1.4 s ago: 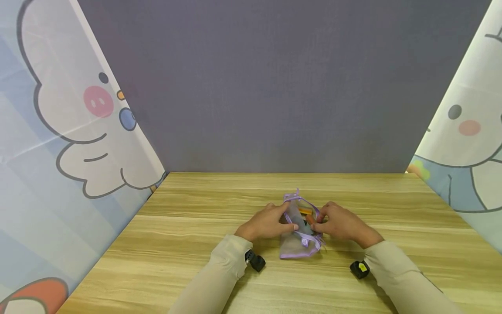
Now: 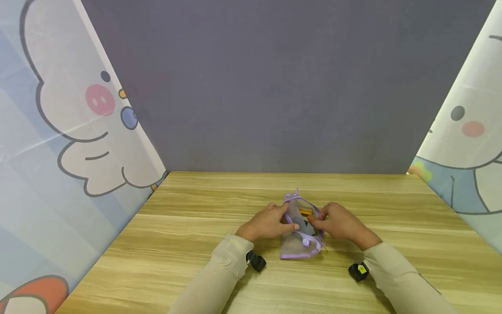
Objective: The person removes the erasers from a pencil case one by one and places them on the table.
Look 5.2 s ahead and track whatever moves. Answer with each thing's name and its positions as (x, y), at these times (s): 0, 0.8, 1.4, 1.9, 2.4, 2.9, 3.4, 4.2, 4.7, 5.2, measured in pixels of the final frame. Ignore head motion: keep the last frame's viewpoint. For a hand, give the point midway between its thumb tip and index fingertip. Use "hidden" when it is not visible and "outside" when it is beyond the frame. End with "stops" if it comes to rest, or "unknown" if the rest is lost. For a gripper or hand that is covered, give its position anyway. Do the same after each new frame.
orange eraser: (311, 219) (313, 216) (312, 214) (315, 212) (315, 209) (318, 207) (322, 206) (329, 204) (335, 204) (338, 204)
right hand: (319, 229) (318, 224) (319, 222) (321, 219) (320, 217) (324, 214) (327, 213) (335, 212) (342, 210) (345, 211)

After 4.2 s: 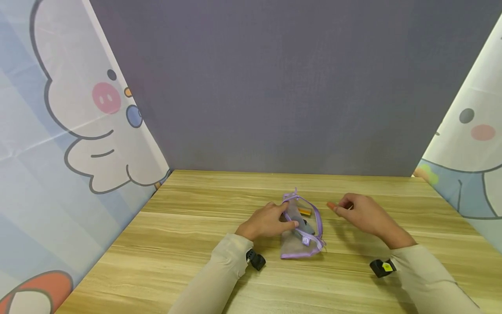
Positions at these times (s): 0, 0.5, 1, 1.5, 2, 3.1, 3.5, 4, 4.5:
orange eraser: (333, 206) (338, 206) (341, 205) (347, 206) (352, 207) (364, 211) (367, 213) stops
right hand: (339, 213) (346, 212) (349, 213) (357, 213) (361, 214) (371, 217) (374, 219) stops

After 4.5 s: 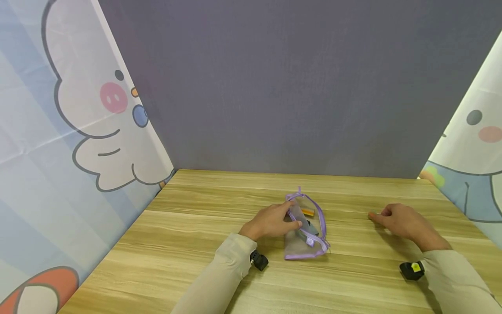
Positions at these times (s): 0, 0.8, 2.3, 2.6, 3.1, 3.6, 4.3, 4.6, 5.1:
right hand: (382, 220) (382, 221) (350, 217) (343, 216) (332, 214) (324, 215) (315, 217) stops

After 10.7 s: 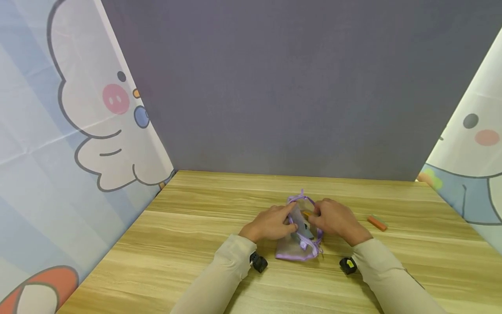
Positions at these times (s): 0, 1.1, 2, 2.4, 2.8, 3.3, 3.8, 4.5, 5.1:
yellow eraser: (309, 214) (311, 212) (314, 208) (317, 205) (322, 204) (320, 204) (324, 206) (340, 208) (347, 206)
right hand: (317, 222) (320, 218) (325, 215) (327, 212) (332, 210) (331, 211) (334, 213) (349, 214) (357, 213)

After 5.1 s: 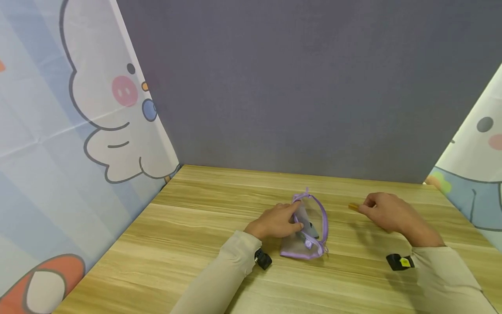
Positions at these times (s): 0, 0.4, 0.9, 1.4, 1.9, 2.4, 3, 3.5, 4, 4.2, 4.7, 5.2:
yellow eraser: (355, 207) (358, 208) (360, 209) (361, 210) (363, 213) (365, 216) (365, 219) (366, 221) (367, 224) (368, 224) (370, 226) (374, 228)
right hand: (365, 214) (369, 215) (371, 216) (374, 219) (376, 219) (377, 222) (377, 224) (378, 227) (381, 230) stops

